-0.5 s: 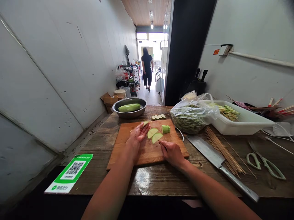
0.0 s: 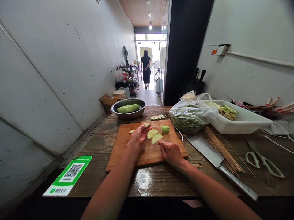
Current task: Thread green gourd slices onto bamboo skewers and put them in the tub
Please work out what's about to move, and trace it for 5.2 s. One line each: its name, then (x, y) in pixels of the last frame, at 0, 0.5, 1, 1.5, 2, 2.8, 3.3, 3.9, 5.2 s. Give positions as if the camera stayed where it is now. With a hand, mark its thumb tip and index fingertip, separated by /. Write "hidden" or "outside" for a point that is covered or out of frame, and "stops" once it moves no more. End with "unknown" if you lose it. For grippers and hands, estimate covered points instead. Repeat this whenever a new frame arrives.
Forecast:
bamboo skewer with green gourd slices: (155, 136) (155, 136) (155, 135) (157, 135) (157, 132) (155, 133) (171, 119) (176, 117) (154, 134)
half-moon green gourd slice: (147, 125) (148, 126) (148, 126) (151, 126) (151, 124) (150, 126) (169, 111) (174, 110) (148, 129)
left hand: (145, 125)/(145, 123) (147, 125)/(147, 123) (147, 124)/(148, 123) (150, 126)/(150, 124) (148, 123)/(150, 122) (149, 123)/(151, 123) (160, 128)/(157, 120) (171, 132)/(169, 126) unknown
right hand: (161, 145)/(159, 148) (161, 145)/(160, 147) (161, 144)/(159, 144) (162, 144)/(158, 144) (162, 141)/(159, 140) (161, 143)/(158, 142) (174, 130)/(169, 130) (178, 128)/(173, 129) (163, 144)/(159, 144)

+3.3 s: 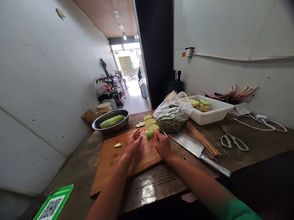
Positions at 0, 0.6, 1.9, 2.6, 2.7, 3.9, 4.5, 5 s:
bamboo skewer with green gourd slices: (151, 125) (155, 122) (138, 143) (137, 146) (137, 146) (138, 145) (138, 144) (139, 138)
half-moon green gourd slice: (148, 117) (152, 116) (131, 140) (131, 142) (131, 142) (132, 142) (132, 141) (134, 134)
half-moon green gourd slice: hidden hidden hidden (125, 138) (126, 137) (128, 138) (128, 138) (131, 130)
left hand: (143, 136)/(139, 129) (154, 137)/(152, 132) unknown
right hand: (155, 134)/(152, 136) (158, 132)/(155, 134) (147, 151)/(144, 152) (147, 153)/(145, 156) (147, 153)/(145, 156) (147, 153)/(146, 157) (147, 152)/(146, 156) (146, 149)/(143, 149)

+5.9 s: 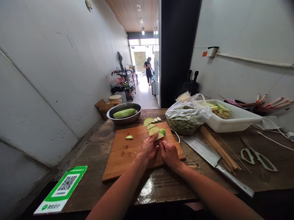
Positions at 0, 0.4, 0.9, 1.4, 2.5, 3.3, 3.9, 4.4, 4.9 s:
bamboo skewer with green gourd slices: (154, 131) (156, 131) (152, 134) (152, 133) (151, 134) (152, 134) (153, 134) (151, 136) (151, 136)
half-moon green gourd slice: (151, 126) (151, 125) (148, 128) (147, 127) (147, 129) (146, 129) (147, 128) (147, 130) (146, 131)
half-moon green gourd slice: (148, 122) (149, 120) (145, 123) (144, 123) (143, 124) (144, 124) (144, 124) (142, 126) (142, 126)
left hand: (158, 134)/(159, 134) (159, 133)/(160, 134) (153, 130)/(154, 129) (152, 128)/(154, 127) (146, 127)/(148, 126) (151, 128)/(154, 127) (154, 129)/(156, 129) (147, 127)/(149, 126) (141, 125)/(144, 125)

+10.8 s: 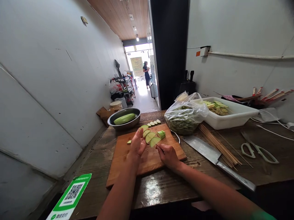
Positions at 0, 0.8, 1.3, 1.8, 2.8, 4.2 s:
half-moon green gourd slice: (144, 128) (148, 125) (144, 128) (144, 128) (141, 132) (139, 134)

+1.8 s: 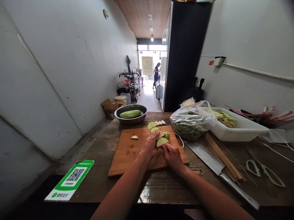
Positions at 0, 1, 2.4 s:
half-moon green gourd slice: (152, 125) (149, 128) (147, 130)
left hand: (160, 131)/(162, 133) (154, 129)/(155, 130) (139, 123)/(150, 124)

